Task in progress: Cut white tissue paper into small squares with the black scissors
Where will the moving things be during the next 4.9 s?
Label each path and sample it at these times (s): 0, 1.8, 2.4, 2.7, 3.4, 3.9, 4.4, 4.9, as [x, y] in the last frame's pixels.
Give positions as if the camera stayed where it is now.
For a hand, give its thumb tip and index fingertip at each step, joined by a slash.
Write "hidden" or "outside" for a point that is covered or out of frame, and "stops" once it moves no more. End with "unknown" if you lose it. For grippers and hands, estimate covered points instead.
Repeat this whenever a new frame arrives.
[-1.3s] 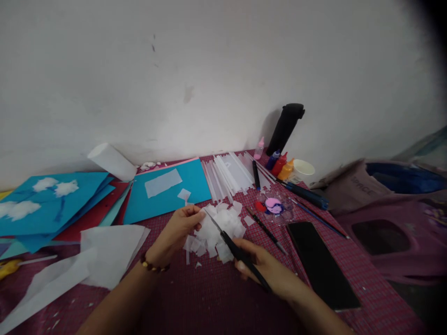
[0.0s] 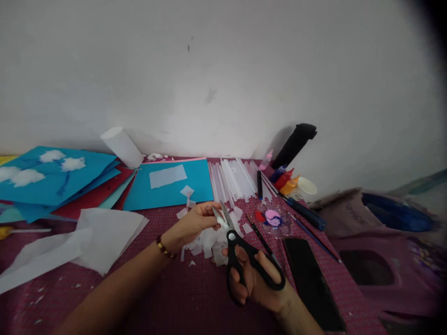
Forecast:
black scissors: [235, 244] [246, 307] [248, 324] stops
white tissue paper strip: [168, 176] [146, 225] outside outside outside outside outside outside
left hand: [219, 220]/[225, 208] [140, 243]/[143, 246] outside outside outside [136, 331]/[141, 308] [140, 323]/[163, 311] outside
right hand: [259, 249]/[230, 254] outside/[252, 305] outside/[151, 324] outside outside [196, 328]/[193, 313] [189, 334]/outside [179, 302]/[166, 291]

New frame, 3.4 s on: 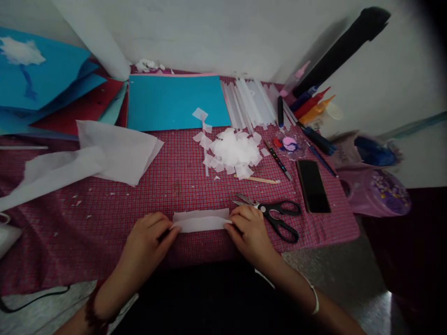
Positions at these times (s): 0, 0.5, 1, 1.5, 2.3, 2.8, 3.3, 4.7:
black scissors: [267, 211] [267, 211] [267, 211] [267, 211] [268, 214] hidden hidden [251, 156]
white tissue paper strip: [201, 221] [199, 219] [201, 223] [203, 229] [183, 137] [172, 13] [220, 18] [263, 69]
left hand: [177, 227]/[174, 233] [178, 220]/[178, 208] [182, 215]/[198, 208] [191, 219]/[192, 221] [190, 152]/[185, 155] [199, 88]/[190, 96] [215, 79]/[208, 88] [233, 111]/[230, 117]
right hand: [227, 222]/[227, 226] [227, 216]/[223, 209] [226, 217]/[220, 221] [224, 193]/[212, 185] [284, 223]/[265, 207] unknown

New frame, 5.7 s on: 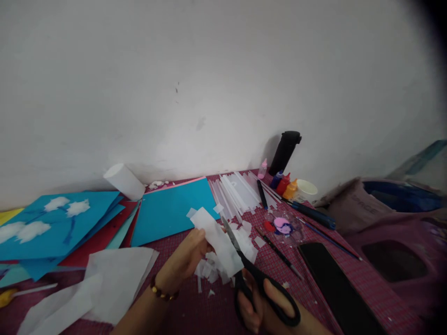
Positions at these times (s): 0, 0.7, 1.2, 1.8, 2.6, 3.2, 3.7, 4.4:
black scissors: [249, 269] [242, 267] [251, 267] [250, 256] [252, 263] [242, 277] [239, 301] [226, 333]
white tissue paper strip: [217, 240] [219, 247] [230, 253] [201, 276] [156, 313] [164, 310] [167, 305] [158, 320]
left hand: [208, 230]/[220, 237] [220, 232]/[220, 245] [229, 242]/[229, 254] unknown
right hand: [266, 280]/[240, 287] [263, 275]/[238, 289] [262, 272]/[255, 312] [268, 267]/[243, 272] [261, 294]/[249, 269] [248, 307]/[238, 282] [243, 333]/[230, 297] outside/[224, 324]

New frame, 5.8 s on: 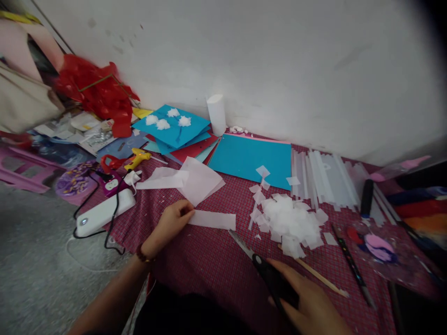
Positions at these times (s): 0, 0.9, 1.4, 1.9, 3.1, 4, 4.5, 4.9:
black scissors: [263, 267] [263, 269] [286, 257] [289, 245] hidden [293, 239] [297, 239] [301, 239]
white tissue paper strip: [212, 220] [213, 239] [229, 220] [258, 197] [270, 192] [272, 205] [272, 193] [274, 192]
left hand: [193, 212]/[193, 215] [195, 227]/[206, 231] [231, 226]/[232, 227] [258, 206]/[260, 199] [277, 193]/[273, 196] [275, 206]/[270, 208] [274, 192]/[270, 195] [273, 193]/[268, 194]
right hand: [278, 295]/[263, 261] [280, 297]/[263, 261] [286, 287]/[280, 242] [305, 281]/[277, 239] unknown

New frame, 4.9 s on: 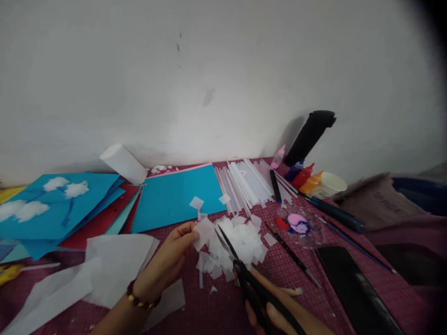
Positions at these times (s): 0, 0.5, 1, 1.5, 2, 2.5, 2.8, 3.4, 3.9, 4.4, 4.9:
black scissors: [242, 273] [240, 279] [240, 280] [241, 277] [242, 275] [264, 262] [275, 280] [267, 301] [251, 299] [236, 305] [236, 309]
white tissue paper strip: [203, 233] [212, 250] [208, 244] [212, 243] [211, 247] [217, 239] [239, 231] [182, 326] outside hidden hidden
left hand: [203, 235]/[199, 239] [215, 249]/[211, 254] [211, 243]/[208, 247] [220, 249]/[216, 250] [218, 250]/[212, 252] [223, 241]/[227, 221] [251, 234]/[249, 241] outside/[201, 301] outside [129, 326]/[136, 316] [149, 312]/[150, 316]
right hand: [265, 311]/[238, 279] [260, 317]/[235, 284] [267, 314]/[240, 313] [260, 309]/[241, 311] [266, 302]/[239, 306] [303, 284]/[256, 281] [329, 311]/[262, 298] [308, 331]/[256, 311] [280, 325]/[243, 307] outside/[231, 313] outside/[231, 310]

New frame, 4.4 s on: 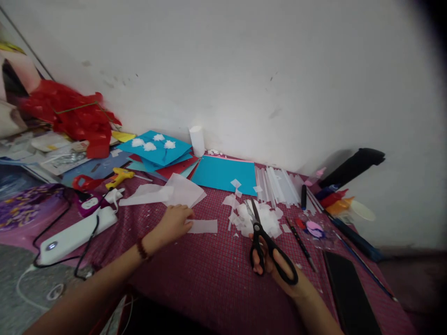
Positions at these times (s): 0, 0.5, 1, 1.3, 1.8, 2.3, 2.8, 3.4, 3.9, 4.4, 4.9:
black scissors: [259, 233] [258, 236] [259, 235] [259, 236] [261, 234] [265, 231] [266, 230] [273, 226] [268, 228] [265, 229] [271, 226]
white tissue paper strip: [201, 226] [201, 228] [198, 231] [197, 231] [209, 215] [234, 211] [242, 213] [238, 205] [240, 211] [240, 215] [243, 211]
left hand: [189, 221]/[191, 221] [197, 224]/[197, 226] [190, 224]/[200, 215] [191, 223]/[198, 222] [214, 214]/[210, 216] [240, 208]/[236, 208] [251, 210]/[246, 210] [252, 196]/[246, 197] [254, 205]/[251, 200] [257, 209]/[253, 200] [253, 205]/[248, 210]
right hand: [272, 248]/[253, 238] [273, 253]/[252, 239] [272, 255]/[255, 238] [271, 257]/[257, 238] [273, 255]/[256, 232] [283, 250]/[255, 240] [276, 249]/[257, 234] [290, 244]/[267, 233] [284, 244]/[260, 238] [274, 241]/[256, 236] [280, 238]/[263, 231]

